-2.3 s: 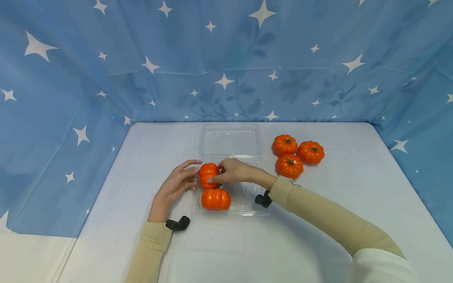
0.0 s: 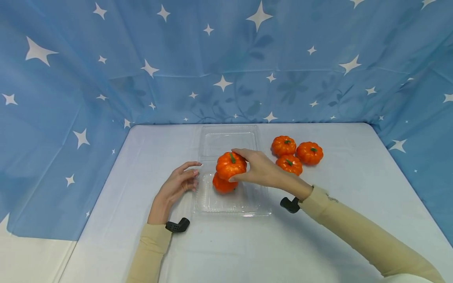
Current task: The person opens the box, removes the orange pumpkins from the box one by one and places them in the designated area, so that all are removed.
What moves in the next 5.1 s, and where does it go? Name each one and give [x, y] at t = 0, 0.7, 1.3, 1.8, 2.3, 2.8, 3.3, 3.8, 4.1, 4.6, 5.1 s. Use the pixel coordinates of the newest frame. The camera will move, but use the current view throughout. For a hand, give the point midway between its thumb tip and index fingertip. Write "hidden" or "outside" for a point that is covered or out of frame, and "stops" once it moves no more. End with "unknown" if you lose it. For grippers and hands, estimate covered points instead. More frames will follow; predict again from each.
small orange pumpkin: [231, 167] [256, 166] [276, 168] [295, 171] [317, 176] [318, 172] [317, 168] stops
right hand: [235, 165] [260, 166] [278, 168] [302, 173] [322, 176] [323, 172] [322, 167] [318, 166] [322, 162] [314, 155] [286, 158]

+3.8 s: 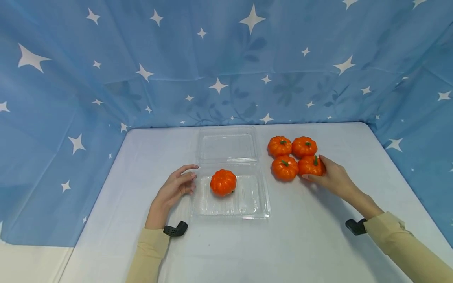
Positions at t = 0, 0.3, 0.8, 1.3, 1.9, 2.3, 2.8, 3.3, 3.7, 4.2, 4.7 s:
right hand: [315, 167] [318, 163] [311, 156] [282, 159] [255, 163] [241, 166] [232, 173] [228, 180] [228, 183] [230, 181] [234, 180]

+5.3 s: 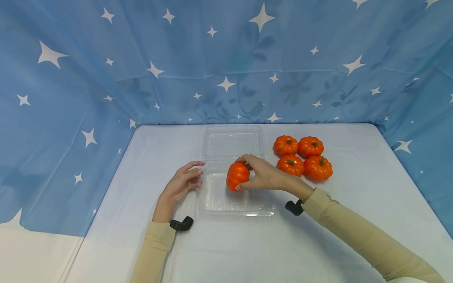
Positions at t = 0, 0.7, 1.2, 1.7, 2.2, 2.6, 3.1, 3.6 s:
small orange pumpkin: [238, 177] [239, 174] [245, 174] [259, 174] [277, 179] [290, 185] [301, 189] [301, 190]
right hand: [239, 176] [239, 174] [247, 173] [262, 175] [280, 179] [293, 185] [304, 190] [304, 190]

